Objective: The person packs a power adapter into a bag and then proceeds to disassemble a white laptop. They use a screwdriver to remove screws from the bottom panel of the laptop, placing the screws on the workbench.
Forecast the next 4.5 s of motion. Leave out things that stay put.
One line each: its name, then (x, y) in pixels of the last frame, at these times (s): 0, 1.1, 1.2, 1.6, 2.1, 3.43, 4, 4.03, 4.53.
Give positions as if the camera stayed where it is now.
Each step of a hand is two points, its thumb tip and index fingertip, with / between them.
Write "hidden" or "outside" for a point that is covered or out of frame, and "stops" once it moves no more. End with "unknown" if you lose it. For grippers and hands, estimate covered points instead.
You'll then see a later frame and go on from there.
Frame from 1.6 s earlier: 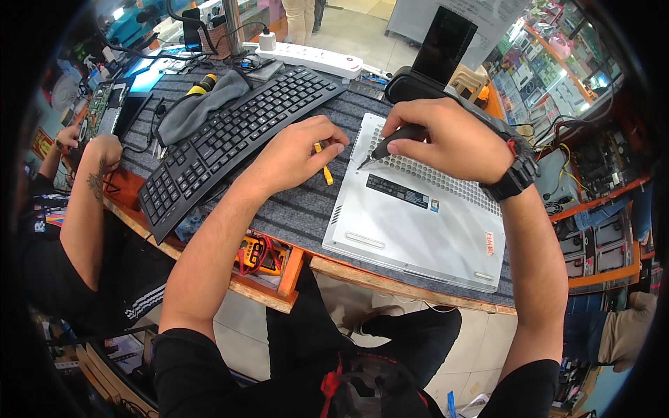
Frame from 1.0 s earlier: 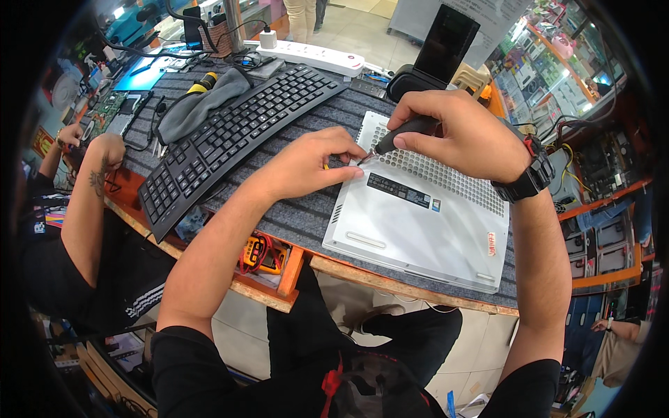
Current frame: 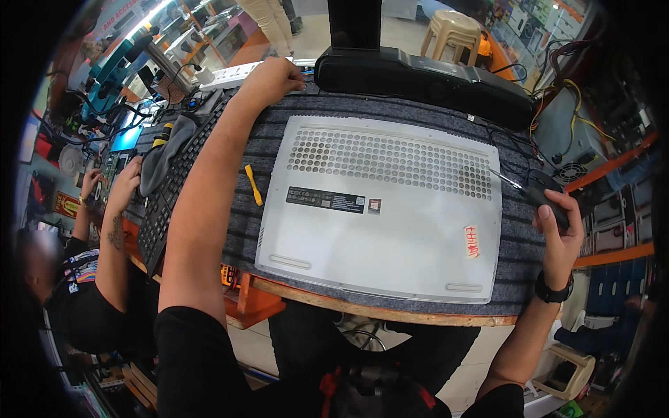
black screwdriver: (534, 195) (559, 213) (567, 228) (545, 284) (527, 295) (518, 289) stops
left hand: (300, 86)/(298, 83) (261, 54)/(256, 51) (251, 83)/(247, 78) (250, 148)/(250, 141) (249, 147)/(250, 140) (259, 148)/(259, 142) (262, 150)/(261, 145) (262, 150)/(262, 146) (270, 157)/(271, 151)
right hand: (543, 207)/(546, 194) (583, 226)/(575, 202) (591, 231)/(582, 205) (541, 289)/(588, 260) (518, 300)/(560, 281) (528, 281)/(535, 270) (522, 297)/(529, 277) stops

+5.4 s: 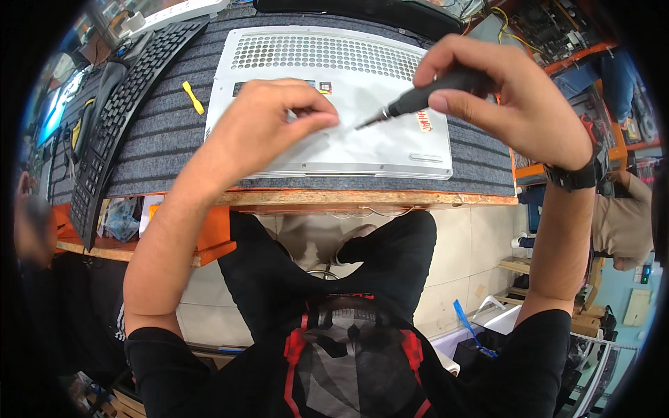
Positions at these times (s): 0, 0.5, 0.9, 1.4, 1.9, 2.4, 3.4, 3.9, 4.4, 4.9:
black screwdriver: (426, 96) (422, 137) (419, 133) (408, 142) (411, 142) (404, 148) (336, 122) (324, 140) (319, 132) (300, 130)
left hand: (329, 120)/(327, 115) (271, 74)/(276, 64) (241, 8)/(239, 3) (241, 17)/(241, 5) (241, 2)/outside (259, 50)/(262, 30) (260, 82)/(269, 74) (242, 52)/(238, 67) (229, 30)/(226, 27) (239, 8)/(236, 9)
right hand: (442, 103)/(433, 83) (425, 139)/(432, 128) (441, 148)/(416, 149) (415, 132)/(420, 120) (418, 134)/(426, 122) (416, 148)/(418, 128) (344, 121)/(339, 101) (329, 124)/(360, 109) (342, 138)/(330, 118) (320, 134)/(303, 128)

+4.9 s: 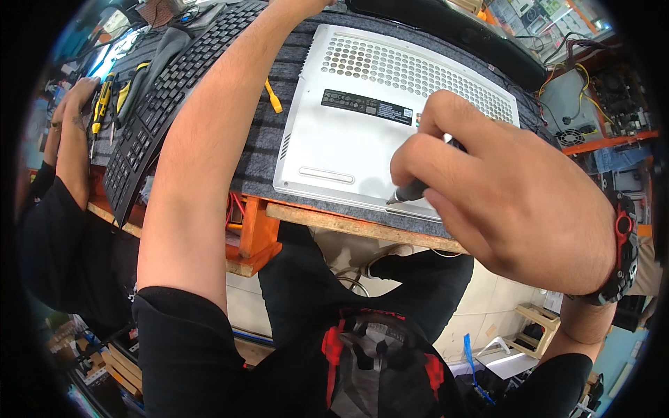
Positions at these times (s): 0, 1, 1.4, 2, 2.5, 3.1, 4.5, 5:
black screwdriver: (416, 186) (408, 193) (415, 190) (401, 138) (290, 149) (261, 163) (258, 159) (303, 133)
left hand: (326, 0)/(322, 0) outside (353, 166)/(379, 142) (341, 127)/(346, 116) (287, 58)/(296, 43) (286, 58)/(292, 47) (275, 81)/(283, 59) (280, 102)/(284, 88)
right hand: (434, 194)/(423, 187) (427, 209)/(410, 185) (438, 197)/(432, 177) (414, 151)/(396, 117) (282, 160)/(297, 136) (269, 167)/(260, 152) (273, 159)/(247, 151) (323, 146)/(288, 130)

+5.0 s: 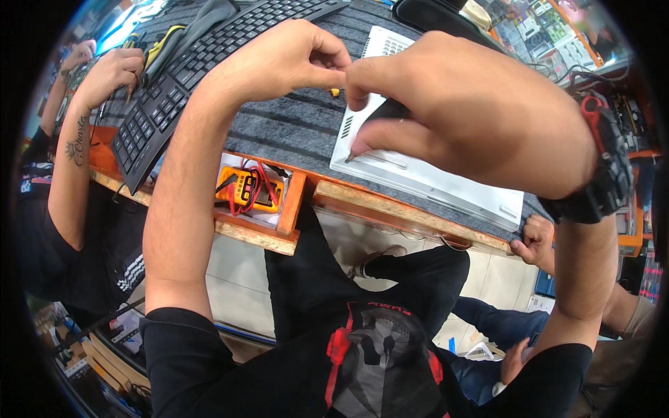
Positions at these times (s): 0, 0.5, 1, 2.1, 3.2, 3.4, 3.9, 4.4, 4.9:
black screwdriver: (383, 115) (387, 120) (489, 97) (515, 214) (512, 218) (512, 219) (513, 218) (512, 215) (541, 197)
left hand: (343, 85)/(343, 75) (340, 103)/(349, 89) (382, 112)/(395, 93) (358, 3)/outside (356, 8)/(360, 7) (358, 9)/(361, 5) (362, 5)/(362, 3) outside (348, 67)/(341, 56)
right hand: (398, 130)/(369, 109) (386, 133)/(364, 115) (498, 115)/(498, 87) (511, 231)/(528, 231) (507, 234)/(526, 237) (506, 235)/(526, 237) (507, 234)/(527, 236) (506, 231)/(523, 233) (536, 220)/(541, 205)

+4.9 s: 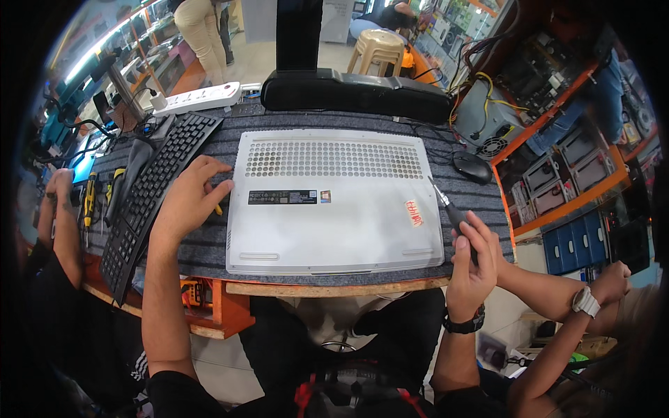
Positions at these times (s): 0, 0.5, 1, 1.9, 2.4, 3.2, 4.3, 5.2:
black screwdriver: (456, 216) (464, 154) (443, 160) (455, 187) stops
yellow plastic pry tool: (216, 205) (215, 196) (210, 186) (287, 260) (361, 318) hidden hidden (343, 300)
left hand: (229, 183)/(225, 173) (222, 193)/(216, 183) (204, 193)/(211, 170) (298, 325)/(314, 307) (341, 317)/(347, 306) (291, 363)/(293, 357) (349, 332)/(347, 321) (339, 319)/(338, 315)
right hand: (462, 241)/(462, 224) (468, 159)/(464, 146) (441, 174)/(438, 163) (354, 339)/(341, 306) (377, 327)/(364, 315) (464, 349)/(449, 343) (497, 234)/(500, 230) (489, 229)/(489, 231)

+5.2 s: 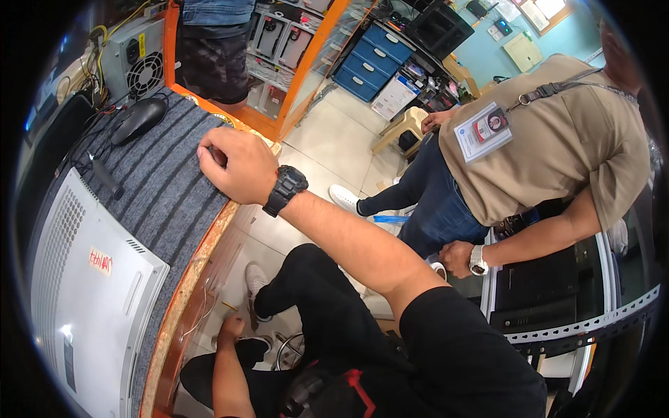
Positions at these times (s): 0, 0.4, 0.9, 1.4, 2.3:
left hand: (244, 322)/(241, 320) (248, 320)/(242, 318) (254, 308)/(247, 303) (258, 304)/(252, 301) outside
right hand: (205, 154)/(209, 154) (198, 154)/(204, 156) (199, 150)/(203, 133) (208, 149)/(210, 148) (254, 219)/(252, 214)

